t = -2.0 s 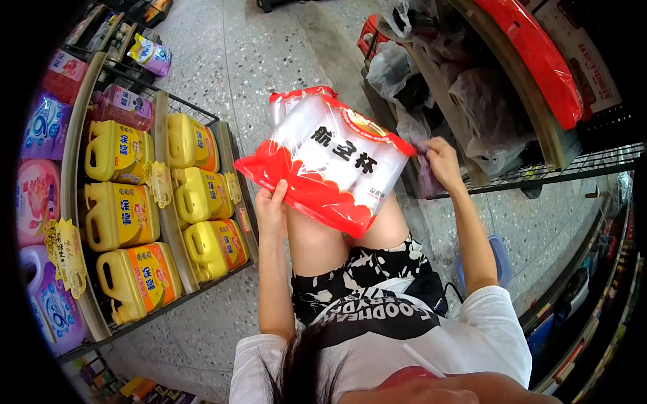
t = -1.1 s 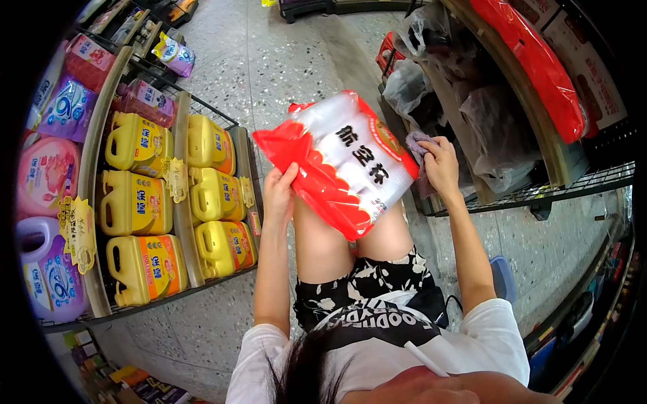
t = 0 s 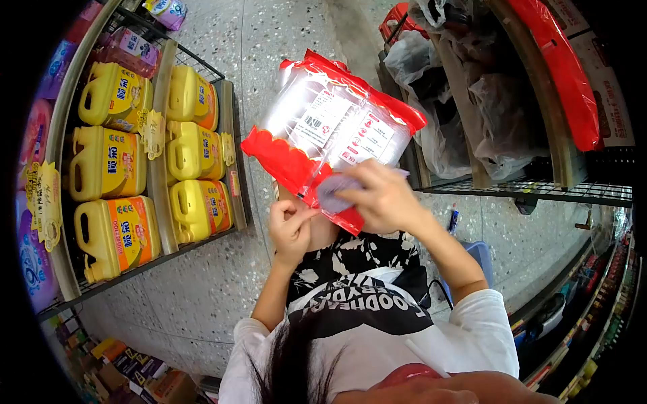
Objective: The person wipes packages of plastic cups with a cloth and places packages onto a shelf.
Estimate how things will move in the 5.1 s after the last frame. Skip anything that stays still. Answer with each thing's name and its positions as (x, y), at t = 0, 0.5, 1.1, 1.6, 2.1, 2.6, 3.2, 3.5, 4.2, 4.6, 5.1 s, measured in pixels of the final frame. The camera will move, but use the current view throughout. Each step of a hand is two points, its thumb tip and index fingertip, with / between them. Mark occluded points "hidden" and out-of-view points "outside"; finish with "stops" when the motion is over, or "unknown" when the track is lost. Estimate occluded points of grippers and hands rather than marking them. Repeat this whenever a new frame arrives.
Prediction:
purple cloth: (336, 192) (324, 200) (372, 221) (332, 196) (392, 102) (406, 146) (429, 130) (292, 180) (295, 125) (278, 172) (314, 121)
left hand: (304, 213)/(310, 206) (320, 208)/(329, 201) (312, 206)/(324, 203) (321, 211)/(330, 216) (321, 210)/(330, 217) (276, 181)/(284, 173) (273, 168)/(276, 166) (268, 172)/(272, 169) (270, 179)/(269, 184) (267, 174)/(267, 175) (269, 175)/(270, 176)
right hand: (359, 203)/(344, 191) (339, 215)/(328, 199) (388, 229)/(378, 221) (352, 209)/(338, 195) (402, 113)/(391, 100) (406, 126)/(394, 119) (443, 134)/(434, 117) (307, 193)/(296, 184) (251, 147)/(249, 141) (292, 188)/(286, 176) (326, 136)/(314, 122)

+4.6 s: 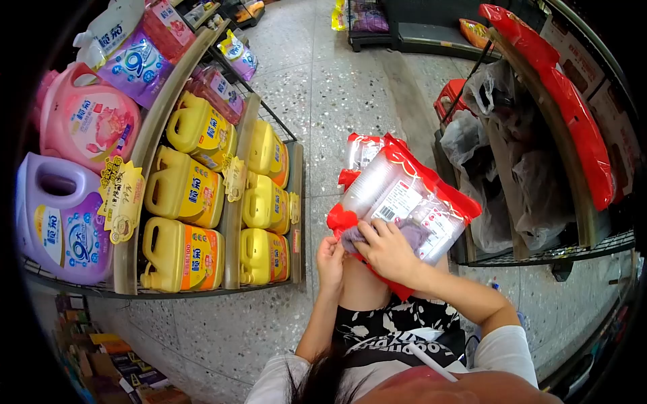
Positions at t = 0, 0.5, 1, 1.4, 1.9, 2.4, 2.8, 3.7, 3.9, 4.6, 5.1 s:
red and clear package of plastic cups: (404, 210) (399, 216) (397, 216) (401, 215) (400, 229) (396, 234) (403, 228) (392, 231) (395, 229) (418, 141) (477, 11)
purple cloth: (356, 238) (391, 199) (416, 181) (380, 223) (378, 215) (406, 175) (352, 218) (459, 247) (470, 275) (502, 237) (611, 156)
left hand: (342, 239)/(341, 239) (344, 240)/(344, 241) (353, 235)/(354, 224) (370, 234)/(362, 219) (363, 243)/(359, 226) (366, 240)/(360, 227) (365, 242)/(359, 226) (364, 243)/(358, 228) (365, 244)/(358, 228) (371, 178)/(358, 146) (451, 32)/(470, 28)
right hand: (366, 253)/(362, 242) (400, 213)/(390, 200) (418, 196)/(412, 180) (390, 239)/(380, 222) (387, 234)/(377, 214) (413, 187)/(409, 177) (361, 232)/(353, 216) (455, 229)/(445, 219) (464, 255)/(455, 248) (503, 216)/(505, 177) unknown

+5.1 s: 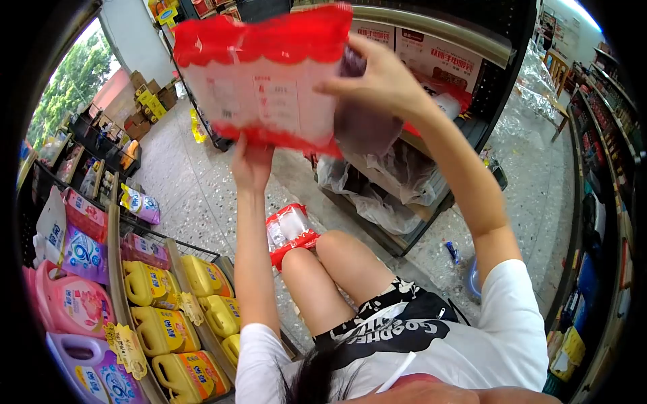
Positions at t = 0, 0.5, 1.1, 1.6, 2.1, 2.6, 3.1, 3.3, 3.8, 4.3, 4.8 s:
red and clear package of plastic cups: (265, 83) (325, 38) (343, 61) (378, 53) (378, 53) hidden hidden hidden hidden hidden hidden
red and clear package of plastic cups: (289, 231) (289, 231) (289, 231) (289, 231) (289, 231) (281, 233) (282, 235) (280, 234) (284, 235) (284, 236) (274, 238)
purple cloth: (364, 119) (385, 47) (402, 72) (303, 145) (298, 208) (263, 239) (273, 230) (272, 226) (279, 243) (270, 218) (265, 228)
left hand: (239, 136)/(249, 121) (340, 46)/(347, 42) (358, 71)/(356, 73) (247, 156)/(251, 151) (241, 247)/(244, 247) (270, 262)/(273, 263) (272, 264)/(274, 264) (269, 263)/(272, 262) (273, 265)/(274, 263) (272, 265)/(275, 264) (251, 253)/(252, 252)
right hand: (319, 89)/(325, 46) (378, 58)/(381, 22) (410, 82)/(404, 54) (293, 149)/(288, 116) (277, 204)/(279, 189) (267, 243)/(261, 237) (266, 246)/(259, 245) (263, 235)/(257, 235) (271, 258)/(266, 258) (255, 228)/(252, 228) (268, 228)/(262, 228)

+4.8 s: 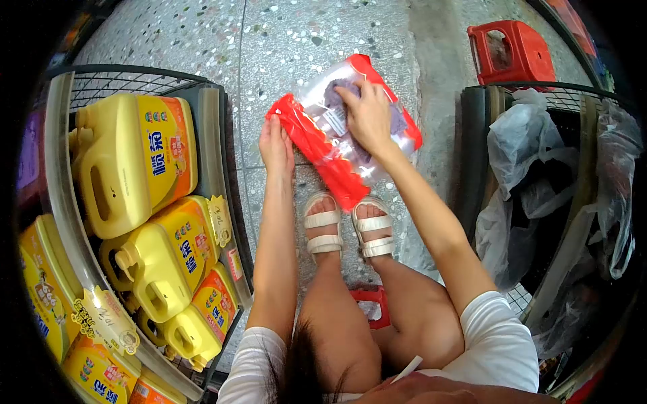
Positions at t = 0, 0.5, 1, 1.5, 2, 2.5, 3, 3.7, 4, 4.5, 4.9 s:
red and clear package of plastic cups: (344, 129) (342, 128) (339, 129) (339, 129) (336, 129) (341, 124) (341, 125) (336, 125) (339, 122) (355, 57) (367, 99)
purple cloth: (344, 96) (362, 99) (363, 107) (392, 149) (389, 113) (345, 157) (391, 138) (402, 147) (412, 153) (401, 149) (381, 167)
left hand: (275, 116)/(278, 110) (295, 136)/(299, 135) (304, 148)/(313, 143) (298, 148)/(307, 142) (313, 164)/(323, 160) (311, 156)/(319, 152) (311, 156)/(321, 152) (311, 159)/(320, 153) (314, 152)/(321, 149) (317, 119)/(316, 96) (342, 157)/(362, 128)
right hand: (351, 103)/(338, 91) (364, 109)/(354, 94) (367, 121)/(358, 103) (353, 144)/(346, 128) (393, 127)/(386, 107) (352, 175)/(341, 158) (395, 156)/(389, 135) (402, 161)/(397, 141) (423, 147)/(421, 130) (408, 131)/(406, 113) (396, 115)/(387, 107)

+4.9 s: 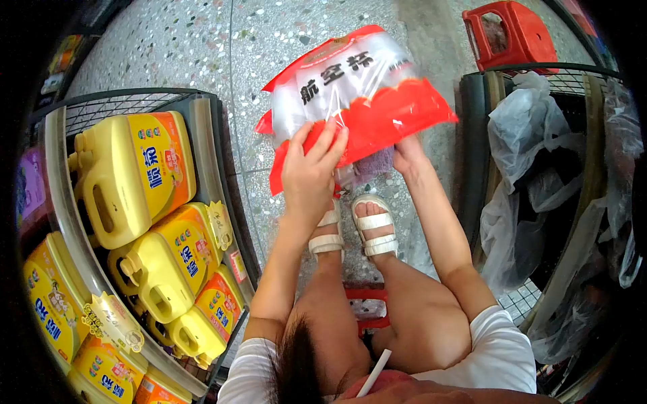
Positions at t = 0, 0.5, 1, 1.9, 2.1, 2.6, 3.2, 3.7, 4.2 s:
red and clear package of plastic cups: (352, 96) (346, 119) (347, 123) (342, 126) stops
purple cloth: (372, 165) (408, 177) (359, 169) (421, 161) (417, 144) (350, 152) (334, 101) (324, 173) (321, 77)
left hand: (325, 159)/(342, 128) (349, 182)/(359, 161) (312, 183)/(307, 172) (306, 181)/(314, 175) (305, 181)/(304, 169) (308, 177)/(305, 166) (309, 176)/(312, 169) stops
right hand: (384, 110)/(374, 102) (415, 145)/(410, 136) (369, 182)/(357, 165) (423, 168)/(420, 151) (421, 160)/(417, 139) (313, 167)/(302, 157) (291, 101)/(279, 90) (329, 185)/(314, 172) (326, 87)/(314, 75)

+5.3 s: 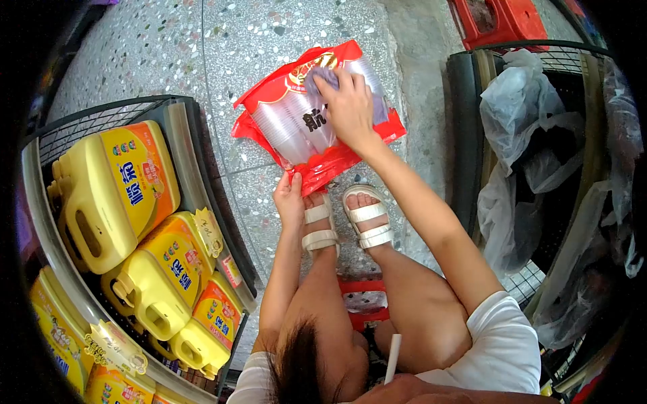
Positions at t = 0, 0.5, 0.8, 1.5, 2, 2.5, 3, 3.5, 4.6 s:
red and clear package of plastic cups: (319, 114) (321, 116) (318, 118) (322, 118) (322, 115) (331, 138) hidden hidden hidden
purple cloth: (323, 84) (363, 59) (368, 71) (391, 159) (400, 165) (440, 208) hidden hidden hidden
left hand: (296, 173)/(298, 165) (297, 172)/(298, 163) (295, 172)/(299, 165) (292, 173)/(295, 165) (291, 174)/(293, 165) (260, 208)/(265, 190) unknown
right hand: (332, 98)/(317, 78) (365, 73)/(360, 55) (371, 89)/(365, 66) (399, 168)/(394, 152) (382, 145)/(387, 131) (431, 187)/(439, 160) unknown

